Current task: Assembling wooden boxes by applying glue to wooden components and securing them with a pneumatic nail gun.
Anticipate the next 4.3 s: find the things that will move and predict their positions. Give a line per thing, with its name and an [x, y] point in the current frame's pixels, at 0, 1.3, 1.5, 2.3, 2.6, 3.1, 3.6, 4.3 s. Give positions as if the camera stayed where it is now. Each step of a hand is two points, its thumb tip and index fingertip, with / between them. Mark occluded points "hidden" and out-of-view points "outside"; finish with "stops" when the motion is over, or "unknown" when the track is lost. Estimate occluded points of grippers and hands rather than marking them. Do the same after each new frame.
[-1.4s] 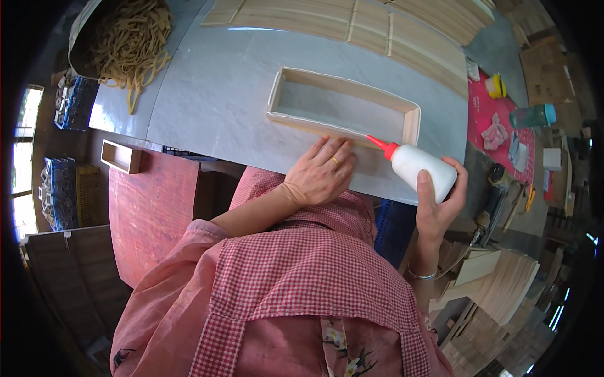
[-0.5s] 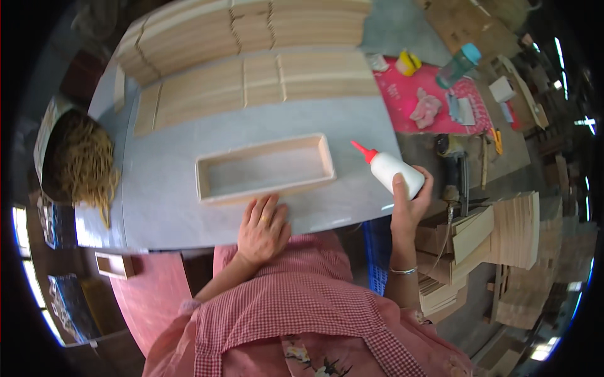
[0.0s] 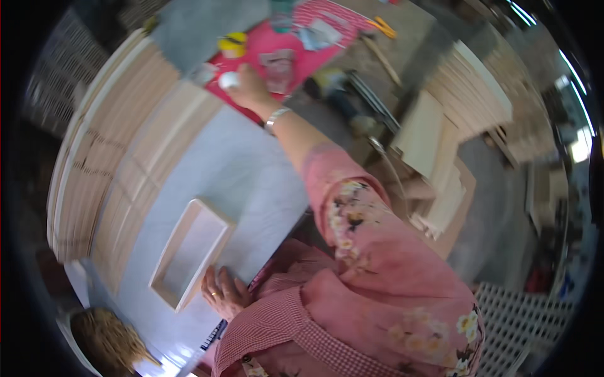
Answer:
white glue bottle with red nozzle: [228, 81] [240, 87] stops
thin rectangular wooden panel: hidden [390, 90] [211, 263] [184, 252] [183, 256] [186, 256] [193, 245] [190, 250]
left hand: [238, 281]/[227, 269] [244, 280]/[225, 265] [188, 291]/[187, 275] [188, 304]/[179, 300] [186, 301]/[180, 298] [185, 303]/[181, 301] [182, 305]/[180, 303] [181, 311]/[176, 310]
right hand: [233, 90]/[243, 79] [400, 167]/[415, 133] [296, 255]/[247, 224] [226, 227]/[186, 217] [226, 224]/[191, 214] [225, 230]/[192, 217] [252, 201]/[247, 197] [244, 209]/[243, 208]

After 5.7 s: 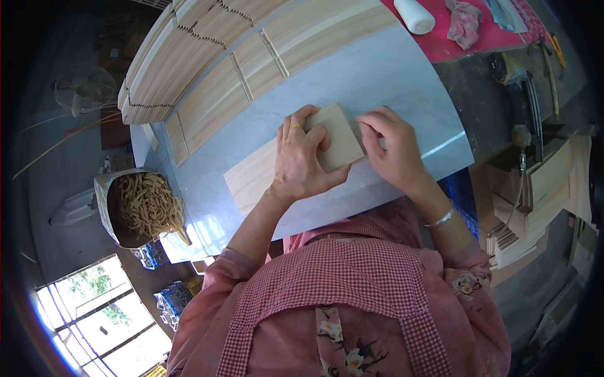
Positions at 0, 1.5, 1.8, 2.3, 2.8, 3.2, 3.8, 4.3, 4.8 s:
thin rectangular wooden panel: [288, 160] [287, 173] [292, 168] [295, 167] [296, 167] [296, 168] [297, 171] [297, 170] [290, 172]
yellow pneumatic nail gun: [516, 92] [517, 73] [521, 88] [442, 159] [441, 145] [434, 128] [424, 126] [398, 87] [389, 82]
left hand: [340, 165]/[322, 151] [355, 156]/[334, 144] [358, 152]/[340, 127] [358, 152]/[343, 130] [359, 153]/[344, 132] [360, 155]/[344, 133] [360, 156]/[342, 130] [362, 158]/[342, 129] [352, 163]/[327, 127]
right hand: [364, 136]/[361, 127] [518, 99]/[529, 96] [504, 112]/[514, 114] [417, 204]/[426, 193] [411, 193]/[422, 186] [403, 175]/[416, 170] [393, 169]/[406, 170] [371, 134]/[393, 141] [375, 134]/[395, 139]

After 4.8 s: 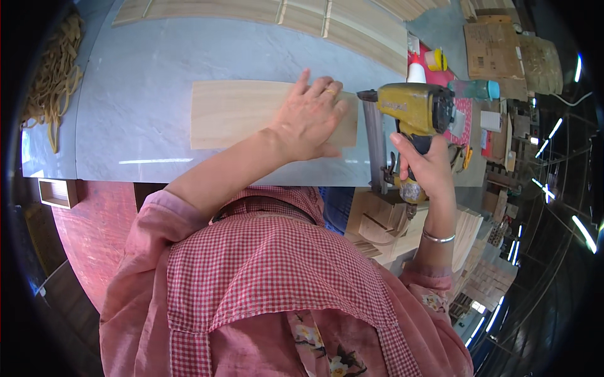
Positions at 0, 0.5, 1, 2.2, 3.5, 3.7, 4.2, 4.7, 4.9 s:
rectangular wooden box frame: hidden hidden hidden [257, 131] [254, 121] [254, 121] [258, 114] stops
thin rectangular wooden panel: [269, 114] [310, 113] [324, 112] [314, 110] [291, 95] [291, 95] [285, 117] stops
yellow pneumatic nail gun: [410, 115] [406, 156] [400, 159] [340, 175] [336, 136] [337, 132] [339, 92] [341, 83] [345, 88]
left hand: [330, 141]/[334, 102] [266, 130]/[269, 98] [278, 131]/[282, 98] [267, 143]/[261, 113] [226, 142]/[216, 122] [223, 141]/[207, 124] [279, 126]/[249, 106] [278, 127]/[247, 109] [276, 126]/[245, 110]
right hand: [398, 140]/[401, 149] [392, 176]/[395, 175] [384, 180]/[386, 180] [325, 204]/[331, 181] [319, 176]/[324, 156] [323, 172]/[328, 153] [324, 127]/[339, 134] [330, 125]/[344, 116] [335, 123]/[350, 117]

